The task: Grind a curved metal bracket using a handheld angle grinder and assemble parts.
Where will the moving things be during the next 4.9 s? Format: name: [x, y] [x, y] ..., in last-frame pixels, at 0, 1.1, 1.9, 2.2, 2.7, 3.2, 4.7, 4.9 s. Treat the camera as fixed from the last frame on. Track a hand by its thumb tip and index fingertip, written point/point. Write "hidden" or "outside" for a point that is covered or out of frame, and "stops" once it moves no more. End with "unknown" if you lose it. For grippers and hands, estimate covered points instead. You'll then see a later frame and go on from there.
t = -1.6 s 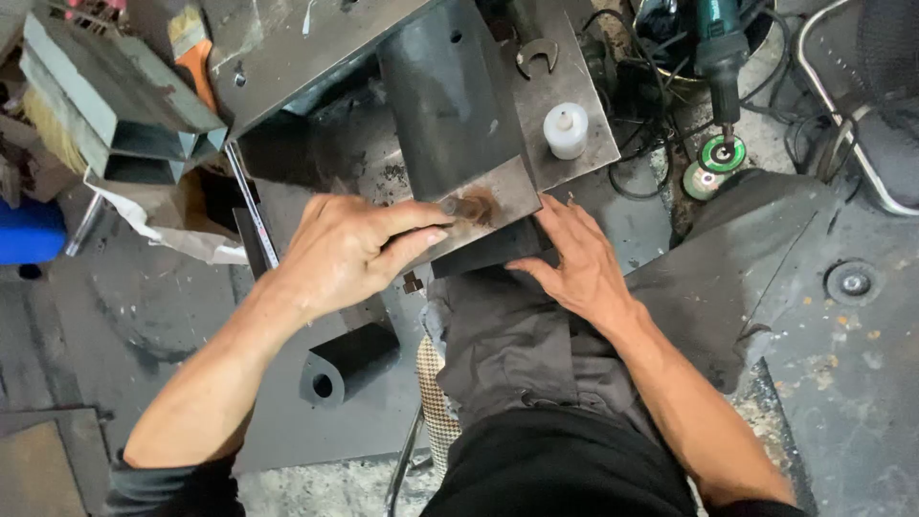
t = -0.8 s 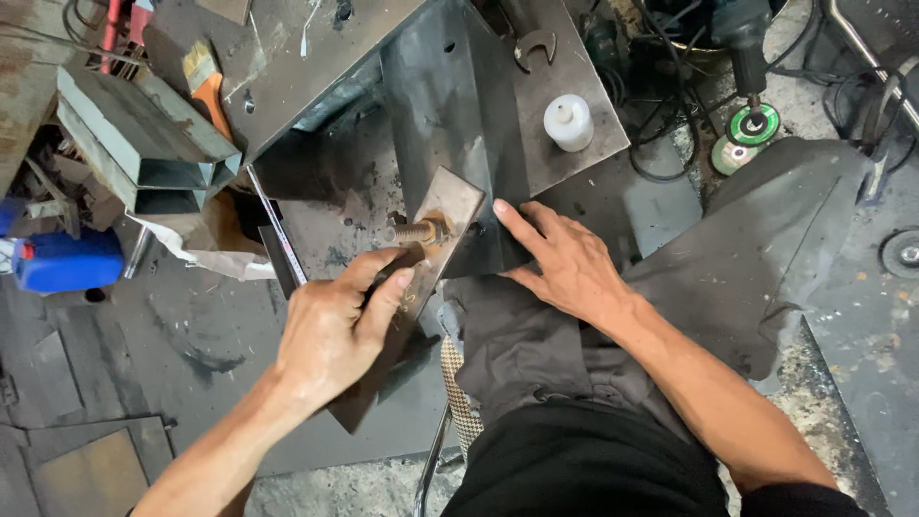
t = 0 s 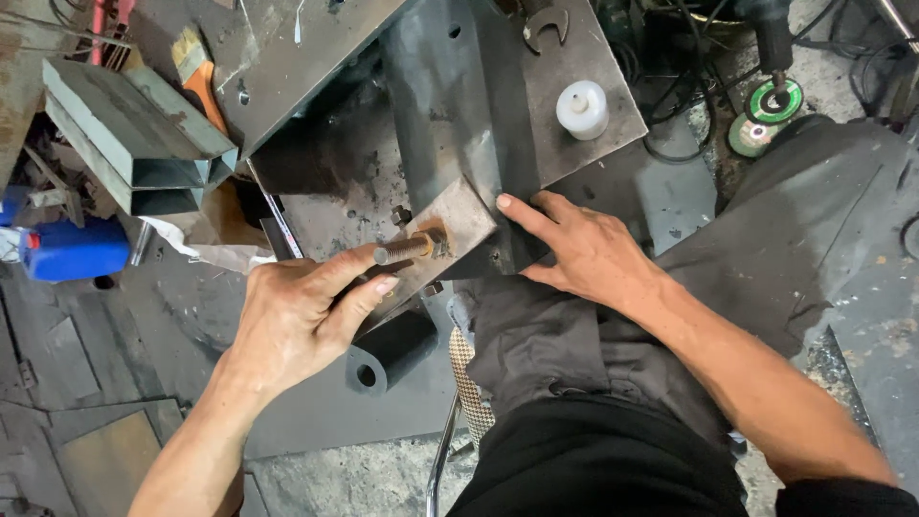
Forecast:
rusty steel plate jig with two rods: [416, 261] [239, 306] [262, 362] [265, 370] [327, 374] [323, 309] [342, 233] [346, 234]
left hand: [390, 287]/[380, 254] [247, 340]/[253, 308] [236, 367]/[241, 354] [224, 392]/[242, 370] [270, 400]/[292, 376] [274, 333]/[291, 308] [319, 242]/[322, 240] [319, 242]/[324, 239]
right hand: [532, 277]/[504, 198] [535, 278]/[512, 200] [547, 257]/[527, 222] [510, 264]/[476, 228] [496, 299]/[465, 250] [480, 324]/[448, 279] [570, 175]/[620, 108] [550, 146]/[595, 71]

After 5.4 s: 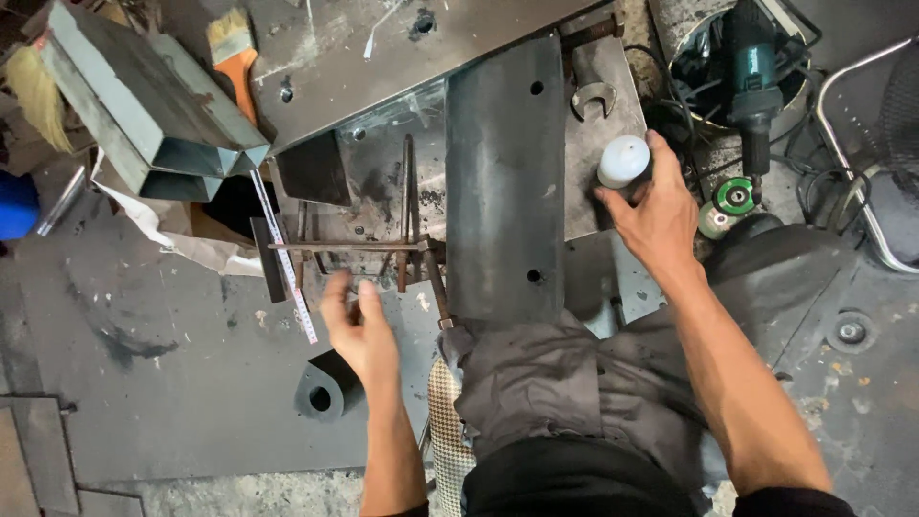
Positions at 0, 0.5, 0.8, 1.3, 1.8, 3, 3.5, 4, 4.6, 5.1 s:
dark curved bracket with two holes: [504, 184] [506, 183] [518, 200] [530, 208] [530, 216] [516, 245] stops
small white plastic bottle: [625, 162] [622, 160] [622, 160] [622, 160] [619, 152] hidden [638, 173] [602, 191] [591, 267] [614, 286]
thin plastic nozzle tip: [370, 40] [370, 40] [370, 40] [370, 40] [370, 40] [370, 40] [395, 63] [431, 95] [527, 213] [542, 230]
left hand: [370, 284]/[345, 271] [464, 219]/[442, 185] [488, 253]/[457, 220] [470, 166]/[415, 126] [445, 136]/[413, 127] [426, 275]/[413, 280] [343, 37]/[332, 38] [427, 142]/[433, 113] [519, 223]/[530, 207] [543, 240]/[557, 227]
right hand: [598, 193]/[647, 136] [567, 291]/[573, 264] [600, 298]/[598, 265] [638, 252]/[664, 220] [599, 172]/[637, 126] unknown

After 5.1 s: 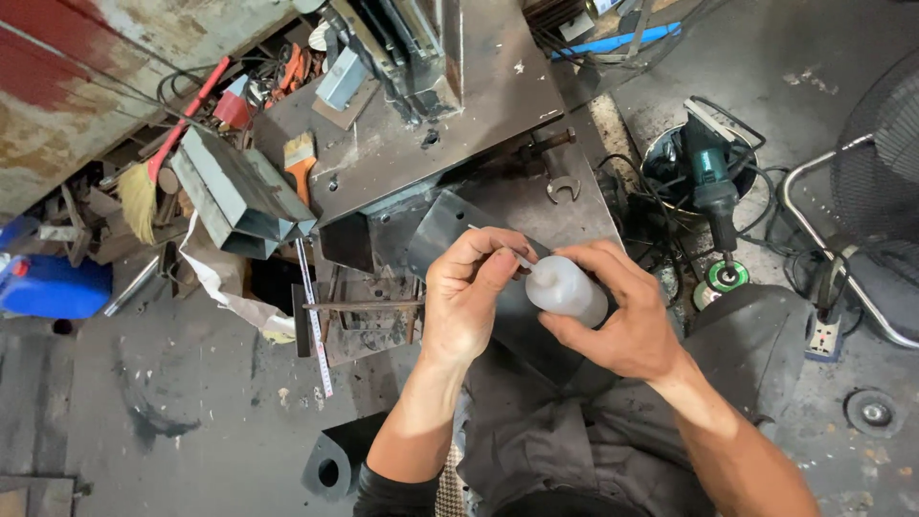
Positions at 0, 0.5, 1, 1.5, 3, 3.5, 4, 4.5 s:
dark curved bracket with two holes: [510, 304] [510, 304] [510, 304] [510, 304] [509, 288] [509, 287] [497, 288] [507, 286]
small white plastic bottle: [564, 290] [580, 287] [586, 288] [591, 291] [515, 67] hidden hidden hidden
left hand: [509, 255]/[519, 247] [518, 248]/[529, 237] [517, 247]/[525, 241] [518, 248]/[526, 243] [475, 274]/[479, 260] [477, 278]/[485, 255] [541, 307]/[530, 266] [548, 275]/[553, 254]
right hand: [548, 317]/[558, 257] [559, 313]/[576, 251] [567, 308]/[591, 246] [572, 307]/[598, 248] [517, 80]/[523, 52] [627, 163]/[644, 151] [610, 323]/[622, 294] [614, 334]/[631, 307]

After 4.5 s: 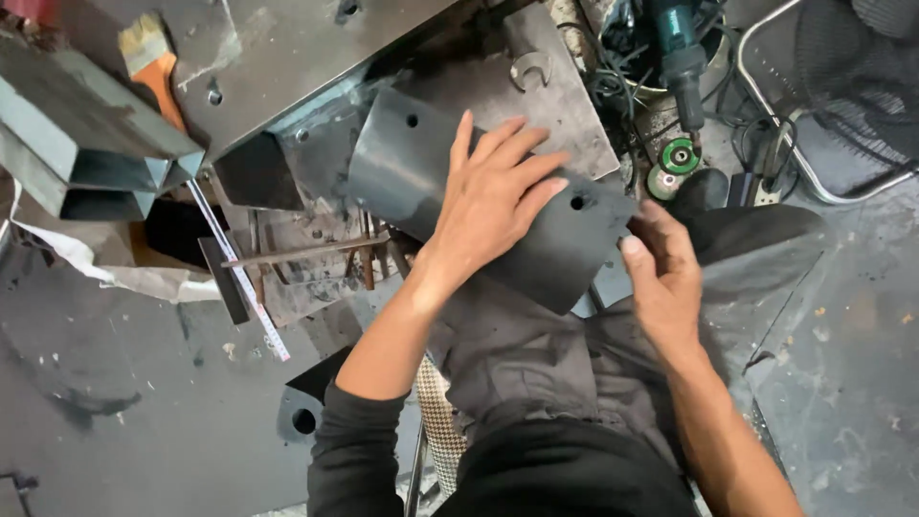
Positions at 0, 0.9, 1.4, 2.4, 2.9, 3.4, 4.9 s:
dark curved bracket with two holes: [488, 201] [481, 182] [470, 179] [486, 179] stops
left hand: [555, 184]/[559, 155] [548, 138]/[542, 126] [537, 132]/[539, 118] [568, 137]/[564, 129] [579, 136]/[563, 130] [587, 137]/[563, 130] [580, 142]/[568, 105]
right hand: [628, 242]/[641, 207] [563, 259]/[615, 185] [592, 205]/[599, 160] [595, 184]/[639, 121] [612, 178]/[624, 140] [620, 181]/[635, 142] [579, 246]/[631, 183]

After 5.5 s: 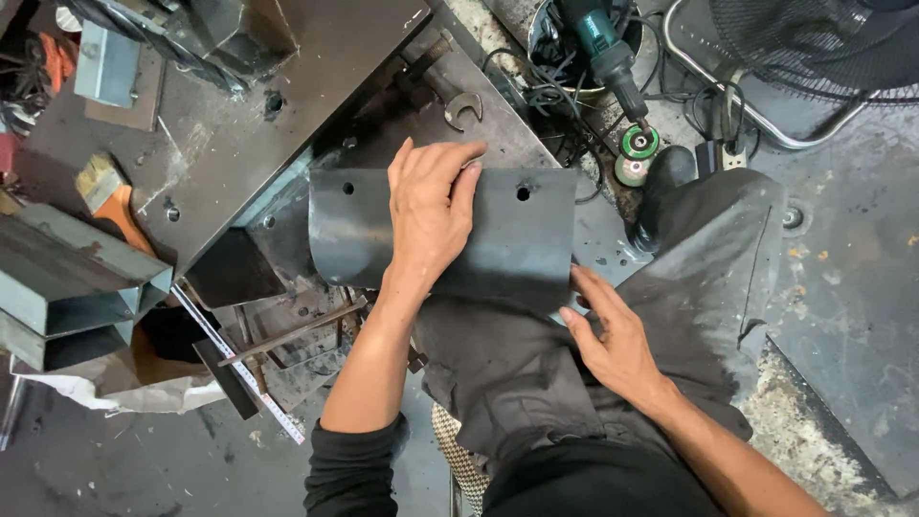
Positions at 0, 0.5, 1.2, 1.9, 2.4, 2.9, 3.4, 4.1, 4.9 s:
dark curved bracket with two holes: [442, 237] [430, 236] [417, 230] [436, 235] [416, 233] [406, 247] [421, 240] [424, 236] [438, 223]
left hand: [477, 167]/[480, 151] [463, 188]/[460, 166] [456, 201]/[445, 170] [456, 209]/[448, 179] [438, 221]/[439, 207] [438, 220]/[441, 205] [487, 245]/[473, 196] [508, 295]/[497, 277] [512, 264]/[504, 228]
right hand: [566, 312]/[576, 268] [591, 302]/[597, 268] [582, 243]/[587, 191] [579, 275]/[590, 248] [526, 324]/[543, 302] [549, 327]/[553, 298] [577, 338]/[572, 305] [593, 328]/[585, 297] [629, 300]/[623, 274]

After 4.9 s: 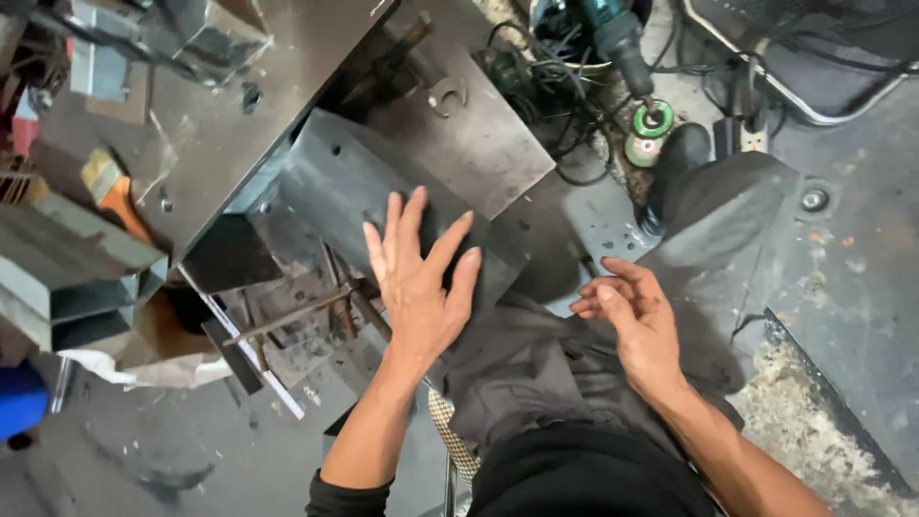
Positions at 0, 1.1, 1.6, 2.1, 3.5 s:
dark curved bracket with two holes: [402, 215] [421, 142] [407, 133] [391, 196] [890, 322]
left hand: [477, 256]/[469, 220] [464, 196]/[451, 182] [439, 179]/[426, 152] [419, 266]/[434, 297] [912, 391]/[886, 403]
right hand: [606, 291]/[604, 263] [595, 185]/[584, 176] [790, 166]/[785, 195] [732, 80]/[706, 96] [784, 254]/[769, 231]

